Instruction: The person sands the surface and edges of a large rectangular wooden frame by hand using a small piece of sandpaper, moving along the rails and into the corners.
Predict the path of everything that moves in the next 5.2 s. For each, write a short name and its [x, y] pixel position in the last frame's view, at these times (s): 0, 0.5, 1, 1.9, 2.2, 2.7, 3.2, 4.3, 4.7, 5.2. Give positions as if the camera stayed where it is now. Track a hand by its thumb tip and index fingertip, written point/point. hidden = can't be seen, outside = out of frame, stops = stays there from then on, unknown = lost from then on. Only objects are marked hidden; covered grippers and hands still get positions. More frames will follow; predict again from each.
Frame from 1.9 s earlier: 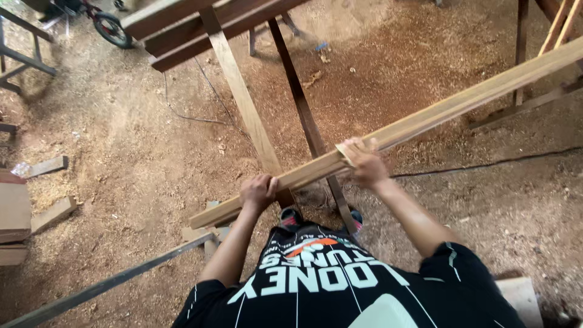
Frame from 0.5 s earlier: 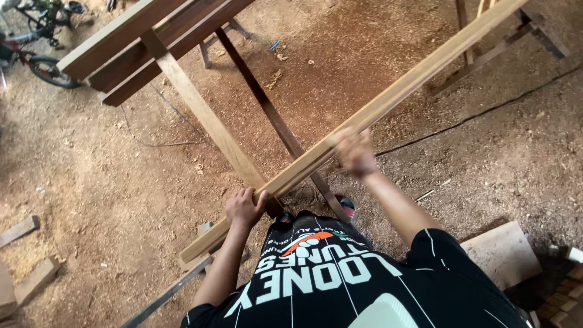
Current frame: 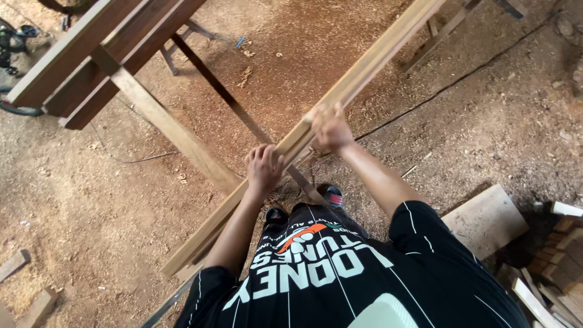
small piece of sandpaper: [321, 113] [332, 107] [324, 112] [322, 116] [315, 116] [330, 104] [360, 73] [381, 46] [372, 51] [384, 37]
left hand: [280, 157]/[274, 149] [289, 149]/[278, 149] [289, 150]/[276, 159] [289, 151]/[277, 154] [290, 150]/[276, 153] [297, 128]/[285, 123] [316, 104]/[299, 110] [315, 108]/[301, 117] [315, 106]/[304, 118] [317, 105]/[305, 110]
right hand: [312, 118]/[311, 123] [330, 114]/[324, 113] [326, 117]/[315, 113] [321, 115]/[320, 128] [319, 105]/[324, 118] [334, 100]/[332, 109] [361, 72]/[364, 86] [371, 51]/[373, 60] [367, 58]/[368, 60] [380, 37]/[375, 43]

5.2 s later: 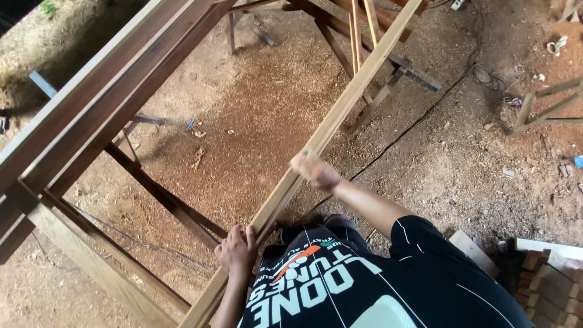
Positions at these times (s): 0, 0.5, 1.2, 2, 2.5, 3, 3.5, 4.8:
small piece of sandpaper: [302, 159] [312, 156] [311, 145] [329, 124] [333, 119] [349, 107] [353, 96] [368, 79]
left hand: [248, 229]/[240, 232] [269, 213]/[255, 200] [296, 197]/[288, 174] [296, 196]/[288, 172] [296, 195]/[288, 172] [297, 194]/[290, 171] [300, 192]/[288, 172] [337, 136]/[326, 115]
right hand: [299, 160]/[296, 164] [309, 160]/[301, 165] [307, 152]/[304, 155] [322, 134]/[316, 139] [321, 127]/[321, 134] [340, 117]/[333, 120] [345, 105]/[339, 107] [363, 85]/[361, 91]

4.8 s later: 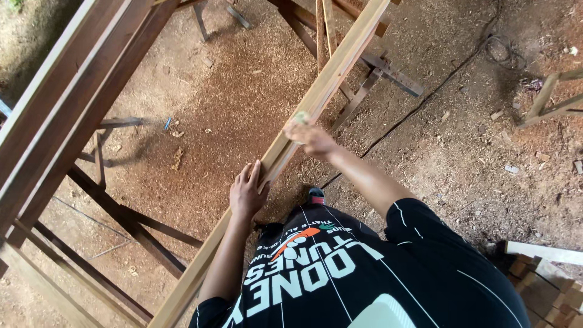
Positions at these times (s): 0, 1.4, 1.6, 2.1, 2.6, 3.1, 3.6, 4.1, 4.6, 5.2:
small piece of sandpaper: [299, 122] [312, 108] [299, 100] [297, 109] [300, 104] [309, 92] [324, 73] [340, 55] [356, 35] [376, 12]
left hand: [269, 184]/[256, 160] [268, 185]/[259, 164] [265, 184]/[257, 162] [265, 186]/[257, 163] [266, 187]/[258, 164] [274, 174]/[263, 152] [308, 133]/[294, 108] [314, 126]/[293, 104] stops
right hand: [292, 129]/[292, 136] [301, 110]/[302, 121] [294, 108]/[289, 117] [287, 120]/[285, 122] [293, 108]/[293, 115] [301, 98]/[301, 102] [312, 77]/[315, 86] [332, 63]/[335, 69] [352, 45]/[342, 46] [366, 25]/[368, 32]

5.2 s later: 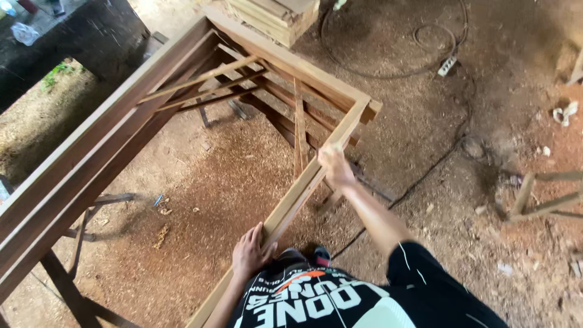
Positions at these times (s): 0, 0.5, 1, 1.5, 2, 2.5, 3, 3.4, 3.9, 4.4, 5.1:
small piece of sandpaper: [331, 150] [325, 144] [324, 141] [334, 130] [340, 123] [350, 111] [361, 102] [365, 98] [364, 94] [383, 109] [368, 126]
left hand: [274, 244]/[257, 222] [274, 246]/[257, 224] [274, 247]/[257, 222] [274, 244]/[259, 223] [286, 200]/[278, 188] [307, 171]/[296, 165] [309, 169]/[297, 165] [310, 169]/[296, 164] [309, 169]/[297, 164] [304, 171]/[298, 168] [368, 126]/[365, 119]
right hand: [324, 159]/[324, 167] [322, 151]/[318, 160] [320, 150]/[315, 154] [331, 139]/[328, 145] [336, 129]/[339, 139] [350, 120]/[342, 124] [359, 108]/[354, 113] [363, 106]/[354, 101] [364, 104]/[352, 96] [386, 115]/[383, 105] [383, 122]/[378, 112]

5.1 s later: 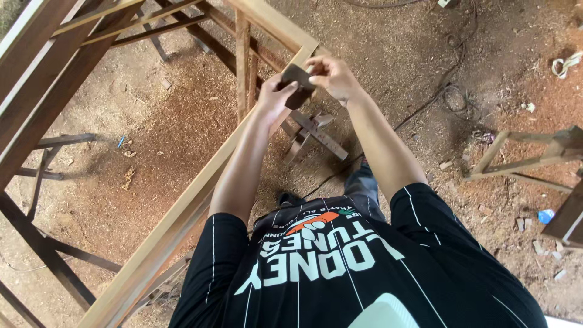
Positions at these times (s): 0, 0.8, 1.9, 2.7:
small piece of sandpaper: [297, 86] [359, 44] [306, 15] [309, 33]
left hand: [296, 86]/[297, 76] [352, 45]/[345, 41] [292, 53]/[281, 51] [283, 56]/[275, 59]
right hand: [312, 82]/[308, 69] [384, 25]/[383, 20] [306, 21]/[305, 23] [313, 35]/[304, 39]

